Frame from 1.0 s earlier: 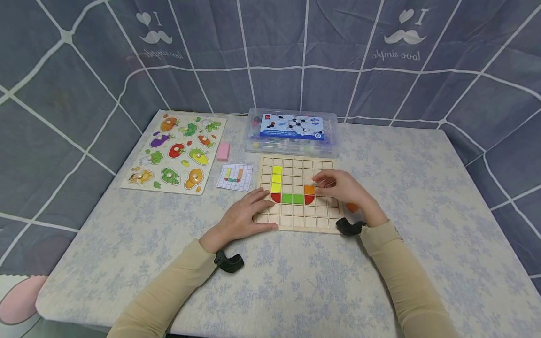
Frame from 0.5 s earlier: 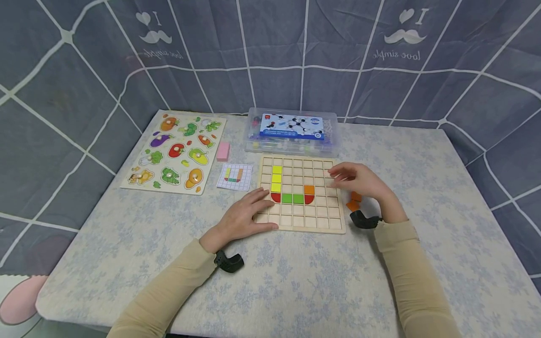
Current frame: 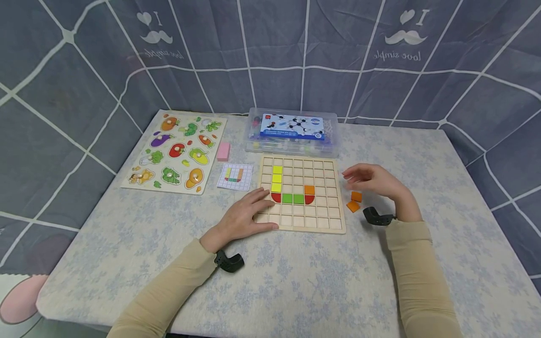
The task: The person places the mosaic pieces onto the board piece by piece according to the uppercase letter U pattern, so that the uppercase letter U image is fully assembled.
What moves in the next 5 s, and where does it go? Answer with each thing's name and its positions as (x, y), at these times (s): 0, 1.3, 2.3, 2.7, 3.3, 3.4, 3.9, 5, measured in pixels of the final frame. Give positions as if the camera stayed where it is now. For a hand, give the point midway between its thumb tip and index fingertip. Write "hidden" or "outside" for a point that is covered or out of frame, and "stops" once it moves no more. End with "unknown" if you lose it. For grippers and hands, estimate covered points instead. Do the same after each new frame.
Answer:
right hand: (344, 181) (356, 188) (355, 193) (354, 193) (354, 193) (354, 193) (353, 191) (350, 186)

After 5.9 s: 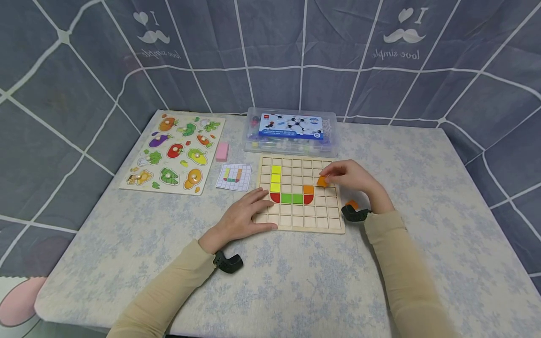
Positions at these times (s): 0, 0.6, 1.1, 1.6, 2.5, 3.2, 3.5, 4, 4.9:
orange square mosaic tile: (323, 181) (308, 179) stops
right hand: (321, 177) (306, 175) (306, 177) (308, 178) (332, 188) (344, 193) (346, 195) (348, 200) (348, 205)

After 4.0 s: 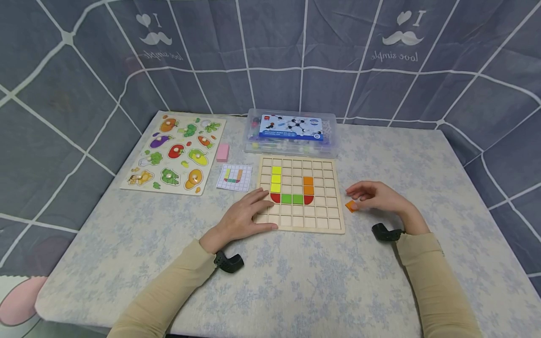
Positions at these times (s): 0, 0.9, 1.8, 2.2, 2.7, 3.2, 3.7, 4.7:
orange square mosaic tile: (352, 206) (352, 206) (351, 204) (350, 202) (346, 191) (325, 175) (312, 169) hidden
right hand: (348, 200) (348, 205) (348, 204) (347, 203) (342, 192) (322, 176) (308, 170) unknown

